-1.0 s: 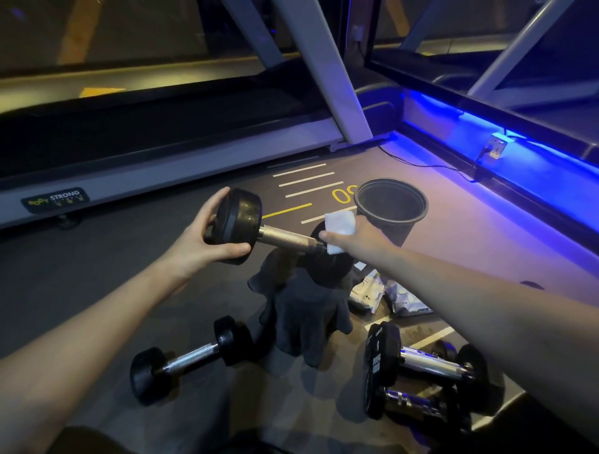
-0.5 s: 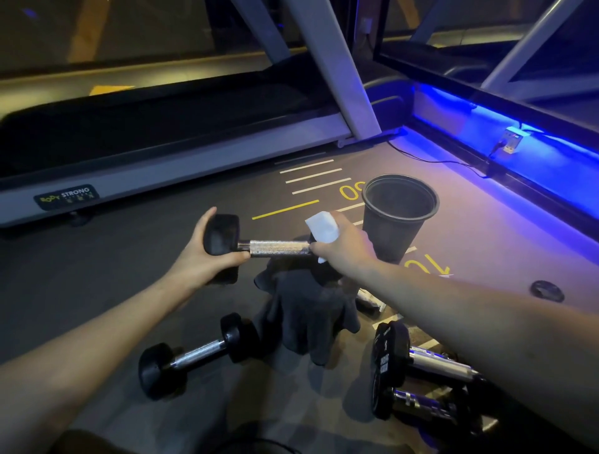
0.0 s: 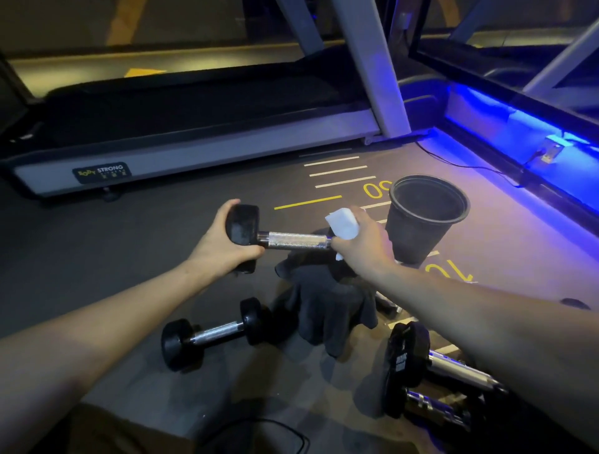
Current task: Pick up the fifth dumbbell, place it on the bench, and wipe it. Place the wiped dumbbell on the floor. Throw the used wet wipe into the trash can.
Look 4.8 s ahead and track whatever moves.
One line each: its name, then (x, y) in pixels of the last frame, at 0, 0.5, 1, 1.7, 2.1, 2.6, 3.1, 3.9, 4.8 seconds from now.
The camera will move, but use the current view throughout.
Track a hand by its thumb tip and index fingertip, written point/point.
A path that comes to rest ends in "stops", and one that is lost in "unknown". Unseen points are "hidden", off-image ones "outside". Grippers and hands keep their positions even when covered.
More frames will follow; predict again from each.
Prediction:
black dumbbell with chrome handle: (296, 241) (200, 270) (209, 344) (206, 312) (215, 327) (215, 329) (218, 332) (218, 332) hidden
white wet wipe: (343, 224) (250, 242) (251, 319) (241, 289) (249, 306) (244, 305) (242, 290) (372, 220) (459, 157)
left hand: (260, 251)/(244, 201) (163, 292)/(129, 239) (179, 372)/(154, 322) (179, 339)/(159, 301) (187, 352)/(171, 311) (192, 351)/(169, 320) (184, 332)/(165, 293) (300, 246)/(298, 178) (417, 178)/(420, 137)
right hand: (337, 240)/(345, 211) (243, 259)/(249, 228) (242, 335)/(252, 301) (237, 305)/(239, 275) (245, 320)/(248, 291) (237, 318)/(241, 297) (237, 304)/(238, 278) (362, 243)/(364, 194) (443, 173)/(460, 142)

